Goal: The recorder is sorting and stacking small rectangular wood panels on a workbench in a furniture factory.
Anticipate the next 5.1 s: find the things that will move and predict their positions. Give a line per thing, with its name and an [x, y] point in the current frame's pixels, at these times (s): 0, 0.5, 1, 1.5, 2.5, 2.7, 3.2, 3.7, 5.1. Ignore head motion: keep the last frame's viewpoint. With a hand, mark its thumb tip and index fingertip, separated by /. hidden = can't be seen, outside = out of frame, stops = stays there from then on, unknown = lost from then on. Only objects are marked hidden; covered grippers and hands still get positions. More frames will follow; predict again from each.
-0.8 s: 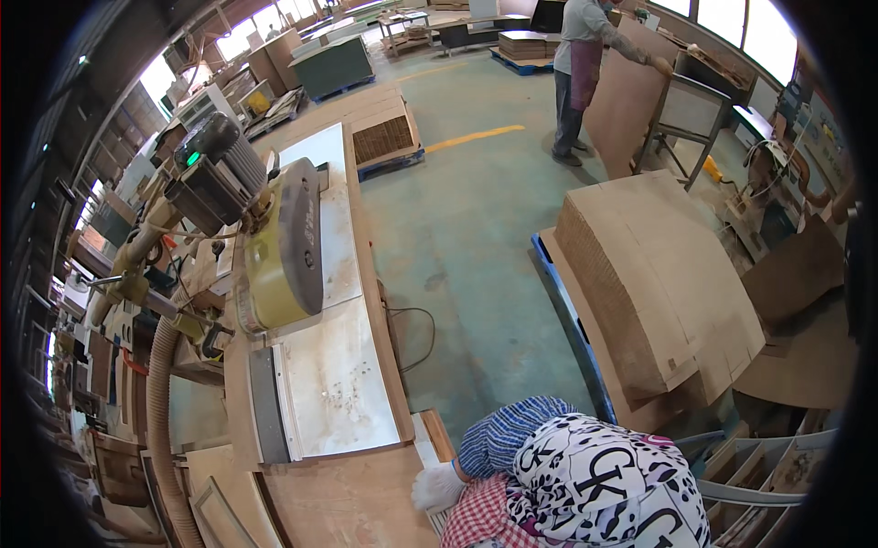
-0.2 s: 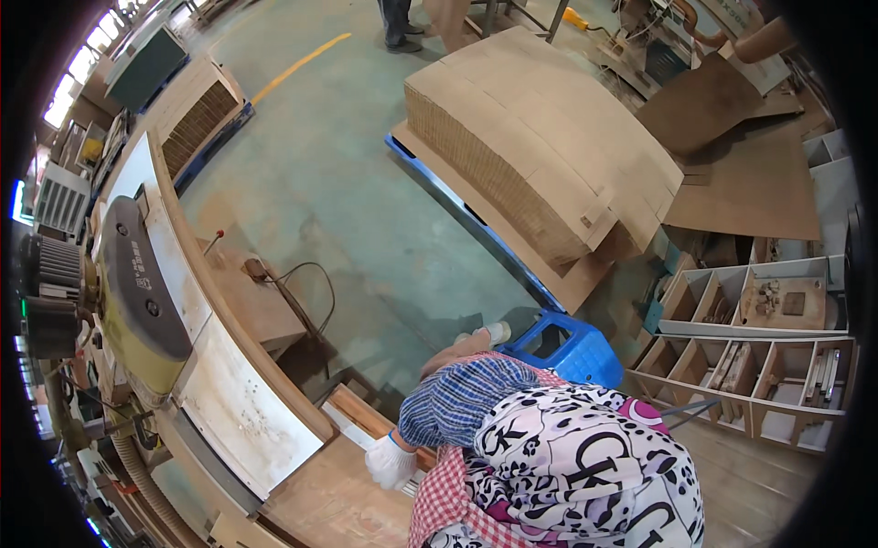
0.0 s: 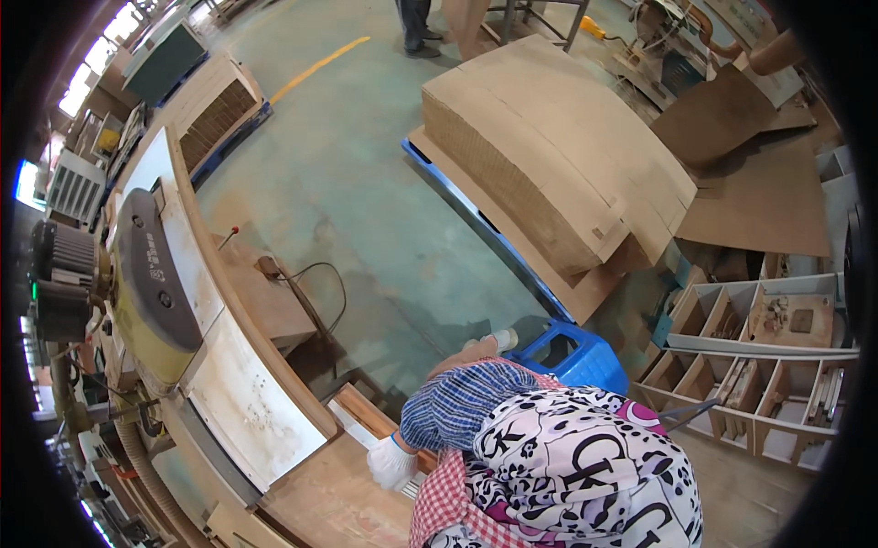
small bunch of white-edged wood panels: [412, 488] [428, 486] [411, 489] [403, 494] outside outside stops
left hand: [394, 459]/[386, 459] [456, 495]/[444, 506] [441, 491]/[440, 500] [439, 494]/[436, 503] outside outside outside outside [493, 525]/[477, 516]
right hand: [399, 486]/[395, 475] [400, 474]/[393, 469] [389, 467]/[371, 473] [371, 471]/[362, 480] outside outside outside outside outside

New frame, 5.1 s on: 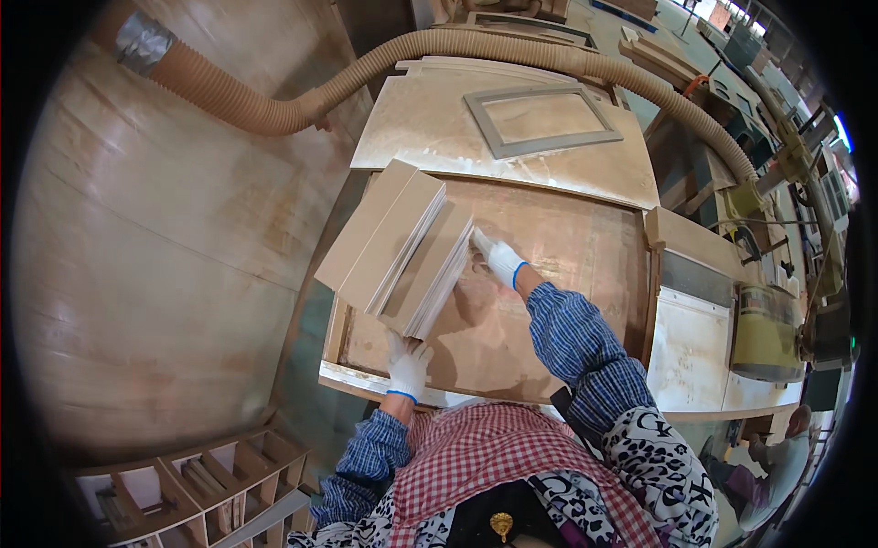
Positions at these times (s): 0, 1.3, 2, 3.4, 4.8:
large stack of wood panels: [395, 249] [395, 249] [395, 249] [395, 249] [461, 248]
left hand: [393, 340]/[410, 331] [332, 330]/[349, 321] [347, 345]/[342, 337] [342, 338]/[362, 331] [384, 324]/[407, 311]
right hand: [472, 229]/[463, 251] [464, 176]/[446, 193] [472, 174]/[461, 174] [464, 186]/[454, 188] [487, 227]/[483, 231]

